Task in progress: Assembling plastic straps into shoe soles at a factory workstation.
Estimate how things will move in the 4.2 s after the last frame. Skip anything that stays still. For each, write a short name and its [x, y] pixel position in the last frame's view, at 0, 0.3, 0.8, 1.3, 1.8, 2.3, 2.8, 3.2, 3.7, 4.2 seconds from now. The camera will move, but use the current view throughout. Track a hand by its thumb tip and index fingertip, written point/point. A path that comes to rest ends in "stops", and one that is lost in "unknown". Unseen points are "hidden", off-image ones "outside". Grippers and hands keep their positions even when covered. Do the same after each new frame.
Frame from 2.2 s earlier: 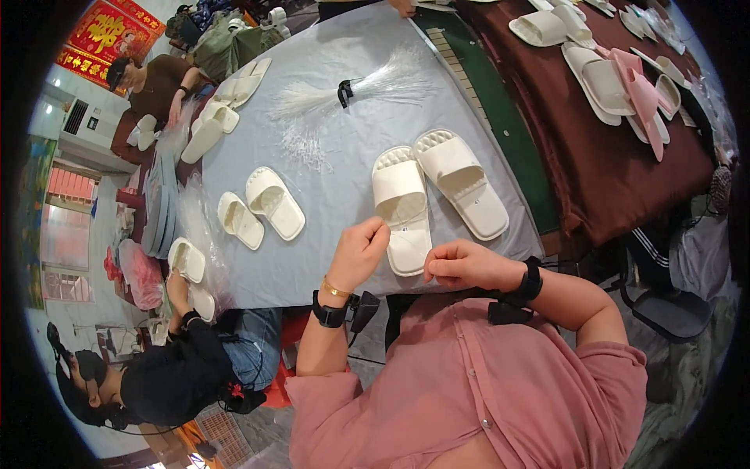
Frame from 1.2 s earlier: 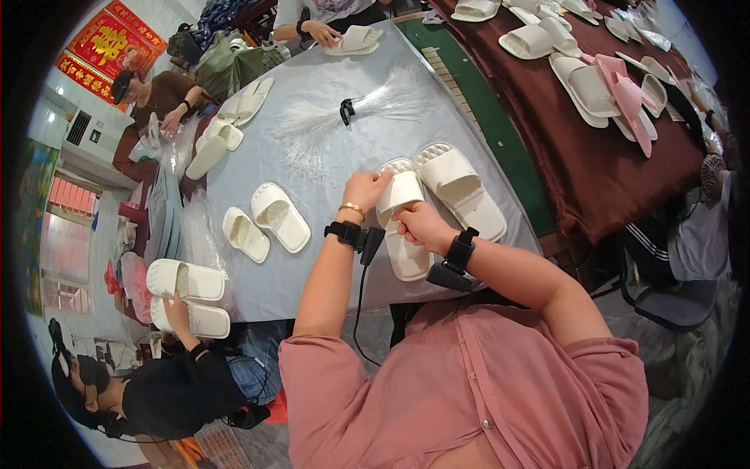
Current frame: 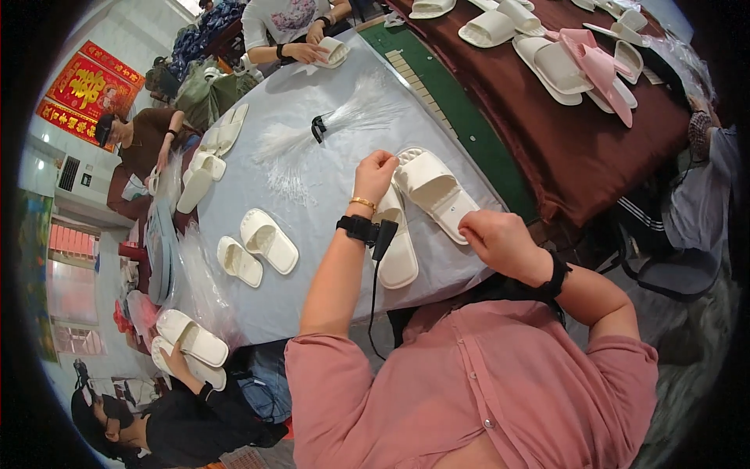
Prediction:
white slide slipper: [394, 238] [394, 238] [394, 238] [394, 238] [394, 238] [394, 238] [394, 238] [394, 238] [394, 238] [373, 239]
white slide slipper: [437, 195] [437, 195] [437, 194] [434, 198] [427, 199] [427, 199] [427, 199] [427, 199] [427, 199] [414, 204]
left hand: [394, 159]/[394, 162] [399, 160]/[399, 163] [411, 164]/[413, 168] [383, 162]/[386, 163] [381, 171]/[384, 168] [380, 172]/[381, 168] [380, 173]/[385, 168] [383, 174]/[388, 170] [393, 176]/[393, 171] [339, 183]/[344, 179]
right hand: [465, 232]/[469, 230] [448, 224]/[452, 220] [434, 206]/[429, 198] [424, 165]/[417, 153] [397, 166]/[396, 164] [397, 170]/[397, 168] [397, 170]/[397, 169] [397, 172]/[397, 171] [399, 174]/[399, 172] [423, 167]/[417, 159]

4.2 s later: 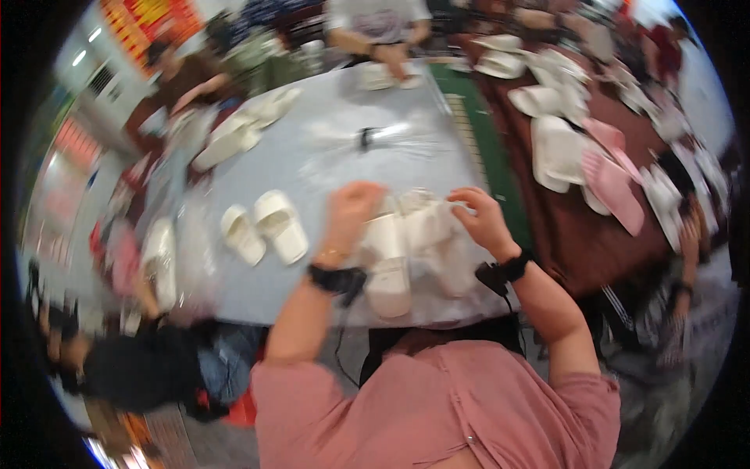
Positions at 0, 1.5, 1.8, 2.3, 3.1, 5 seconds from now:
white slide slipper: [387, 258] [249, 250] stops
white slide slipper: [436, 238] [262, 187] stops
white slide slipper: [543, 155] [419, 271] [417, 283] [374, 261] [397, 259] [397, 259]
white slide slipper: [566, 152] [416, 255] [417, 268] [479, 233] [442, 241] [442, 245]
left hand: [377, 196]/[382, 194] [369, 236]/[382, 239] [374, 239]/[387, 246] [334, 218]/[343, 222] [346, 201]/[339, 204] [383, 166]/[370, 151]
right hand: [455, 208]/[452, 200] [450, 276]/[442, 261] [456, 289]/[451, 276] [493, 235]/[485, 226] [471, 262]/[465, 254] [537, 265]/[529, 269]

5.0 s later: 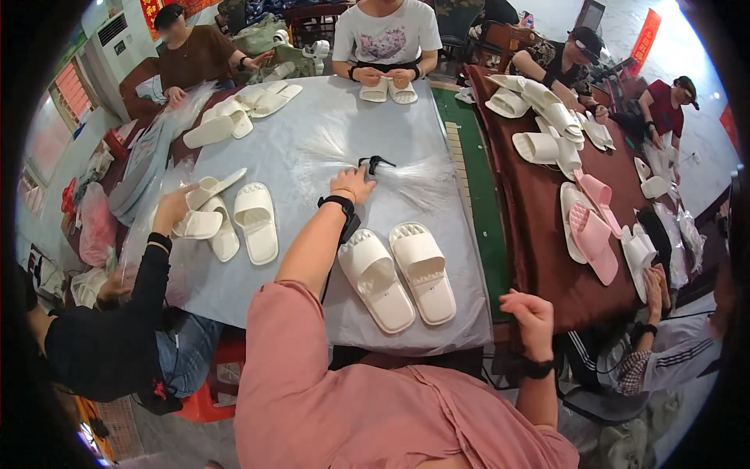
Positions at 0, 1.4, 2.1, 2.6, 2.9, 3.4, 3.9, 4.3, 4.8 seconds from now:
white slide slipper: [376, 280] [375, 277] [378, 284] [396, 296] stops
thin clear plastic tie: hidden [370, 247] [369, 246] [364, 203] [411, 228] [419, 247] [409, 234] [405, 233] [394, 233]
left hand: [373, 184]/[362, 166] [368, 240]/[366, 244] [364, 234]/[364, 239] [363, 191]/[368, 210] [408, 216]/[396, 225] [418, 245]/[403, 247] [406, 229]/[404, 230] [404, 233]/[408, 235] [386, 222]/[391, 227]
right hand: [514, 304]/[507, 307] [375, 284]/[371, 271] [384, 282]/[374, 268] [466, 281]/[460, 276] [432, 305]/[426, 300] [422, 295]/[416, 288] [431, 297]/[424, 286] [402, 242]/[398, 229] [405, 235]/[403, 237]

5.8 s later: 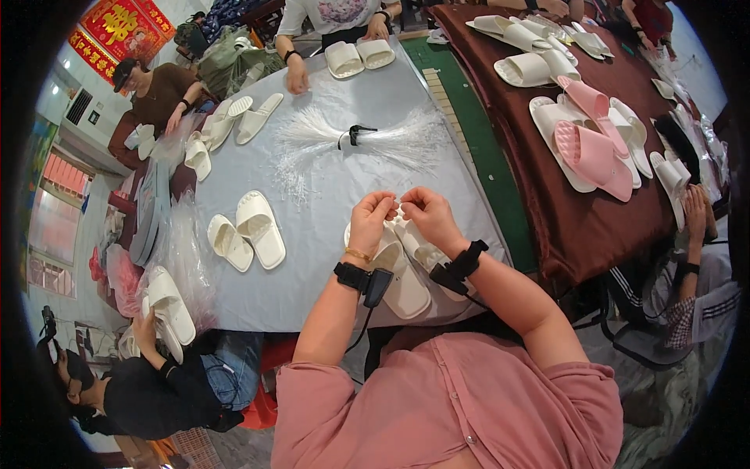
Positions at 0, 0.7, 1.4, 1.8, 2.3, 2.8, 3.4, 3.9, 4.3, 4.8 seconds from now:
white slide slipper: [398, 274] [398, 274] [398, 274] [398, 274] [388, 289] [253, 249] [248, 269] stops
white slide slipper: [427, 252] [427, 252] [427, 252] [427, 252] [430, 254] [250, 199] [246, 194] stops
pink slide slipper: [594, 159] [594, 159] [594, 159] [594, 159] [594, 159] [593, 157] [574, 94] [399, 215] [403, 224] [394, 240]
pink slide slipper: [593, 113] [593, 113] [593, 113] [593, 113] [593, 113] [593, 113] [597, 114] [436, 228] [438, 231] [441, 200]
left hand: [389, 199]/[394, 196] [389, 199]/[396, 197] [398, 201]/[403, 200] [403, 205]/[407, 206] [397, 203]/[400, 201] [182, 192]/[184, 187] [317, 234]/[309, 208] [349, 242]/[344, 233] [353, 246]/[347, 242] [334, 228]/[335, 214]
right hand: [406, 205]/[404, 201] [404, 204]/[403, 203] [408, 206]/[408, 203] [408, 207]/[410, 196] [424, 192]/[422, 186] [548, 147]/[551, 132] [613, 106]/[610, 89] [438, 248]/[432, 232] [478, 188]/[488, 163] [484, 221]/[477, 215]

